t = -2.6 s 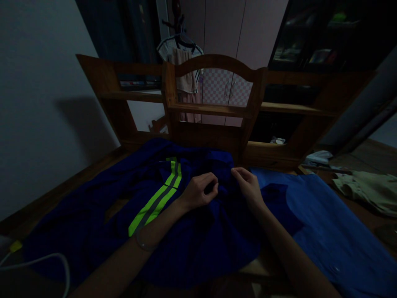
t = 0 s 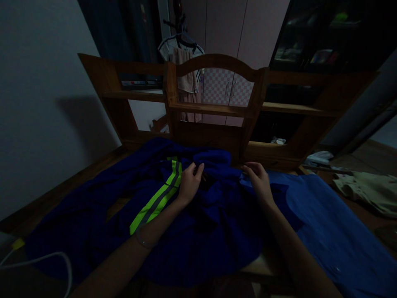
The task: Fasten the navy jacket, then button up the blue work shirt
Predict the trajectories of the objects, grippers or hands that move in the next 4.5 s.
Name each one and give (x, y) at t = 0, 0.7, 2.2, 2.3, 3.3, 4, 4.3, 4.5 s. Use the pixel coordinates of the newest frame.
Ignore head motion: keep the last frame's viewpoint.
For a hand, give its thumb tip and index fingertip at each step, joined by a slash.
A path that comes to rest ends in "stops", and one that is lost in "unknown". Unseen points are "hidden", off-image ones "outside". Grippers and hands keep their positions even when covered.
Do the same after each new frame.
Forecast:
left hand: (204, 165)/(204, 172) (199, 164)/(192, 169) (215, 178)/(219, 175) (214, 177)/(218, 173) (214, 177)/(218, 174) (216, 177)/(220, 176) (219, 179)/(220, 175) (218, 176)/(216, 174)
right hand: (247, 166)/(245, 164) (230, 175)/(231, 174) (224, 180)/(220, 175) (223, 180)/(223, 166) (224, 181)/(220, 176) (224, 180)/(223, 180) (217, 189)/(216, 190) (216, 188)/(213, 188)

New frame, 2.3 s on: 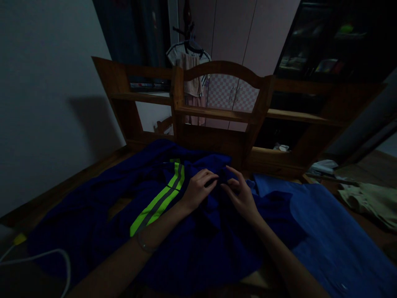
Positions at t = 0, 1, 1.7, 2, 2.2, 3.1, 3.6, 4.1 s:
right hand: (226, 185)/(226, 171) (227, 186)/(223, 181) (227, 185)/(226, 185) (220, 194)/(219, 195) (218, 193)/(216, 192) (228, 186)/(225, 181) (233, 179)/(232, 183) (239, 176)/(238, 180)

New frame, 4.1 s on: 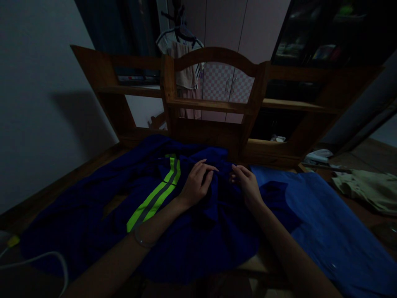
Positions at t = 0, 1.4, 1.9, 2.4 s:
navy jacket with reflective stripes: (174, 209) (164, 196) (110, 117) (109, 168)
left hand: (212, 174)/(218, 172) (168, 185)/(179, 172) outside (108, 176)/(113, 165)
right hand: (234, 167)/(233, 171) (313, 220)/(303, 209) (359, 260)/(346, 241) (345, 253)/(335, 235)

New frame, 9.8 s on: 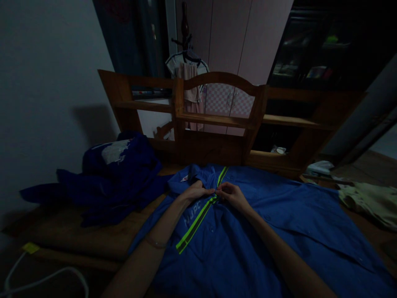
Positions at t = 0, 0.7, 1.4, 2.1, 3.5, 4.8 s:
left hand: (216, 191)/(209, 189) (226, 185)/(219, 189) (221, 188)/(215, 191) (222, 190)/(218, 192) (218, 189)/(210, 188) (218, 189)/(214, 188)
right hand: (218, 191)/(219, 190) (226, 186)/(225, 187) (222, 191)/(221, 192) (223, 191)/(222, 190) (222, 188)/(220, 189) (221, 187)/(219, 189)

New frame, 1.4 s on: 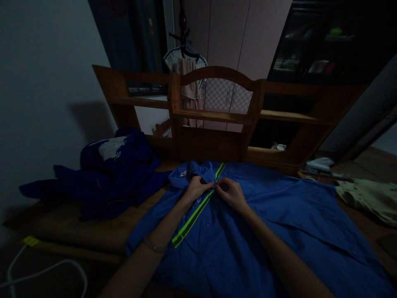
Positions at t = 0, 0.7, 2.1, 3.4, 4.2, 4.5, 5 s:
right hand: (218, 187)/(217, 187) (218, 186)/(218, 186) (218, 184)/(216, 184) (217, 182)/(215, 185) (234, 173)/(228, 178) (235, 173)/(231, 178) (213, 190)/(216, 183)

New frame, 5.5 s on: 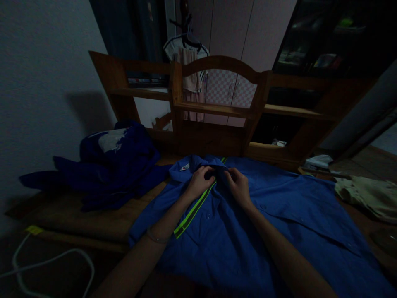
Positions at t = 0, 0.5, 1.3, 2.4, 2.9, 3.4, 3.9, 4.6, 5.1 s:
left hand: (214, 177)/(217, 171) (212, 186)/(221, 188) (236, 177)/(237, 181) (239, 190)/(235, 189) (240, 192)/(233, 192) (240, 190)/(238, 191) (241, 186)/(238, 189) (240, 189)/(233, 189) (239, 188)/(233, 185)
right hand: (227, 172)/(226, 174) (228, 171)/(225, 172) (242, 178)/(242, 180) (239, 193)/(239, 194) (241, 192)/(240, 193) (247, 191)/(245, 193) (245, 189)/(244, 190) (242, 188)/(241, 191) (241, 186)/(240, 189)

